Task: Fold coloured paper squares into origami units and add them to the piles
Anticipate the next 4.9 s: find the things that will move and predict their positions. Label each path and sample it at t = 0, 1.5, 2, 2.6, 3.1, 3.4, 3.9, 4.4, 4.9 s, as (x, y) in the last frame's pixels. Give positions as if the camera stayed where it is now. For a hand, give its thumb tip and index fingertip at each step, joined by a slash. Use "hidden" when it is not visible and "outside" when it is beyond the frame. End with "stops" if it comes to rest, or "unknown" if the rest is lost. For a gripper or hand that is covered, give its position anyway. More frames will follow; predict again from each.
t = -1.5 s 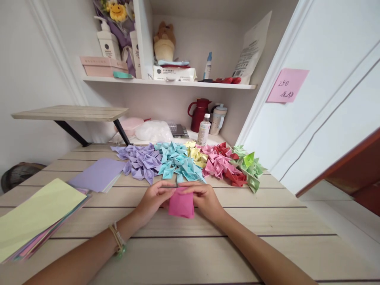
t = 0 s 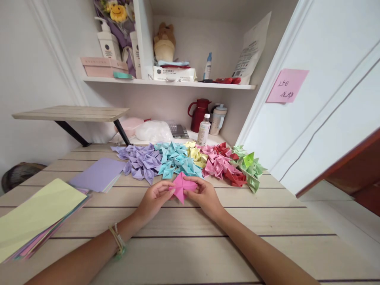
left hand: (175, 192)/(175, 188) (172, 193)/(173, 188) (173, 189)/(172, 190) (177, 196)/(176, 186) (174, 192)/(177, 186) (171, 187)/(169, 177) (172, 188)/(173, 187) (172, 189)/(175, 187) (171, 188)/(170, 185)
right hand: (185, 193)/(183, 179) (185, 192)/(181, 185) (184, 189)/(184, 189) (181, 196)/(179, 186) (184, 190)/(181, 182) (185, 188)/(185, 181) (184, 189)/(183, 185) (184, 190)/(183, 176) (184, 192)/(181, 186)

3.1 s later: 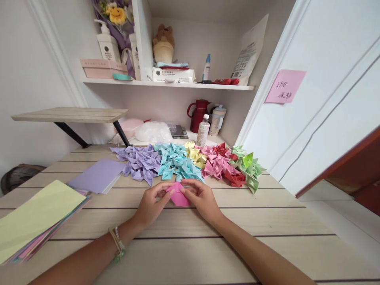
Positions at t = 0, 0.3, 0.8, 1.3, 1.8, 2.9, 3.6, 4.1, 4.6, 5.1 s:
bright pink origami paper: (178, 195) (174, 187) (176, 187) (176, 190) (175, 192) (177, 190) (182, 191) (173, 192) (179, 199) (176, 201)
left hand: (173, 192)/(176, 186) (170, 187)/(168, 177) (172, 189)/(172, 188) (172, 190)/(174, 188) (170, 189)/(169, 186) (173, 192)/(177, 190) (177, 199)/(181, 190) (171, 188)/(176, 186) (178, 198)/(182, 197) (174, 194)/(175, 202)
right hand: (183, 191)/(180, 182) (184, 189)/(184, 181) (183, 189)/(182, 186) (183, 191)/(182, 177) (183, 193)/(180, 186) (183, 194)/(176, 188) (180, 195)/(178, 190) (180, 198)/(171, 189) (182, 193)/(178, 192) (180, 196)/(180, 198)

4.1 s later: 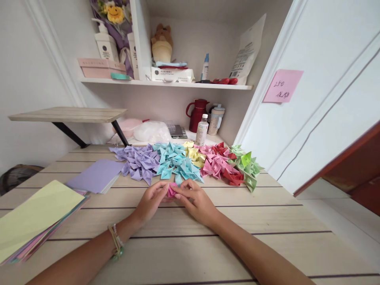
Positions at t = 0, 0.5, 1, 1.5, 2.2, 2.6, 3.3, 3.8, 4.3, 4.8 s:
bright pink origami paper: (172, 191) (178, 198) (175, 200) (171, 197) (173, 199) (177, 205) (177, 212) (173, 196) (170, 191) (175, 192)
left hand: (170, 187)/(175, 186) (176, 197)/(180, 196) (173, 193)/(174, 201) (170, 189)/(170, 194) (171, 190)/(172, 196) (176, 195)/(173, 205) (178, 200)/(177, 209) (171, 188)/(169, 196) (166, 185)/(166, 180) (171, 191)/(174, 190)
right hand: (179, 197)/(170, 189) (180, 192)/(177, 191) (179, 195)/(179, 197) (178, 198)/(177, 192) (181, 195)/(174, 190) (181, 193)/(175, 188) (179, 201)/(172, 196) (176, 203)/(173, 184) (178, 197)/(178, 196) (179, 200)/(179, 198)

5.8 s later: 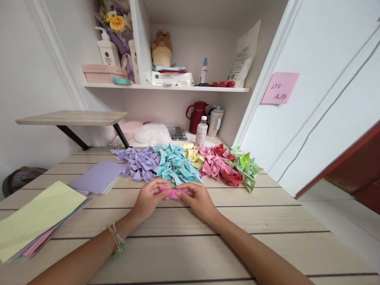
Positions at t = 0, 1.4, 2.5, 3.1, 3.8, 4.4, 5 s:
bright pink origami paper: (173, 193) (218, 149) stops
pale yellow origami paper: (40, 212) (40, 212) (172, 191) (170, 180) (171, 181) (171, 180) (175, 196)
right hand: (177, 195)/(176, 190) (88, 209)/(69, 205) (185, 185)/(182, 182) (185, 186)/(186, 189) (179, 197)/(181, 173) (180, 192)/(184, 182) (180, 189)/(179, 190)

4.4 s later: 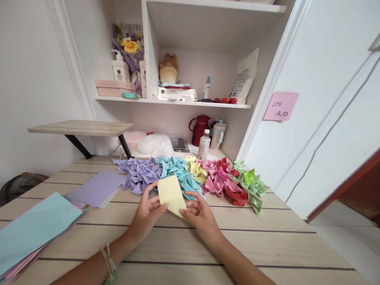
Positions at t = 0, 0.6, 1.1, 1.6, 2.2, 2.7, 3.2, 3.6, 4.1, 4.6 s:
pale yellow origami paper: (172, 196) (175, 213) (174, 204) (175, 201) (178, 205) (180, 213) (179, 222) (185, 229) (181, 238) (173, 225)
left hand: (168, 204)/(161, 185) (174, 211)/(173, 217) (169, 203)/(166, 213) (170, 213)/(170, 204) (171, 207)/(170, 201) (170, 207)/(171, 209) (172, 207)/(174, 211) (175, 211)/(178, 217) (176, 216)/(176, 212) (171, 208)/(170, 204)
right hand: (181, 210)/(186, 199) (182, 207)/(180, 207) (182, 209)/(181, 204) (186, 205)/(189, 209) (183, 207)/(183, 213) (183, 212)/(182, 199) (182, 218)/(176, 211) (184, 220)/(181, 217) (182, 226)/(173, 225) (180, 222)/(178, 215)

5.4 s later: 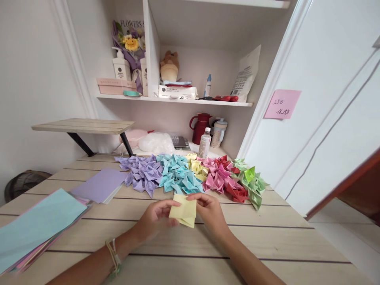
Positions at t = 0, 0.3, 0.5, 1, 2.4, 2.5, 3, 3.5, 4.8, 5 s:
pale yellow origami paper: (183, 211) (177, 204) (182, 208) (182, 205) (172, 204) (175, 205) (181, 203) (178, 207) stops
left hand: (177, 220)/(179, 205) (171, 203)/(173, 201) (174, 206)/(174, 204) (171, 202)/(172, 198) (174, 207)/(175, 200) (174, 208)/(176, 198) (174, 206)/(176, 204) (173, 203)/(174, 206) (176, 212)/(178, 203) (175, 210)/(177, 203)
right hand: (189, 201)/(187, 199) (185, 205)/(184, 204) (188, 200)/(189, 206) (188, 201)/(187, 197) (184, 207)/(177, 202) (185, 206)/(178, 204) (186, 201)/(187, 201) (185, 202)/(185, 207) (183, 208)/(177, 203) (184, 206)/(181, 204)

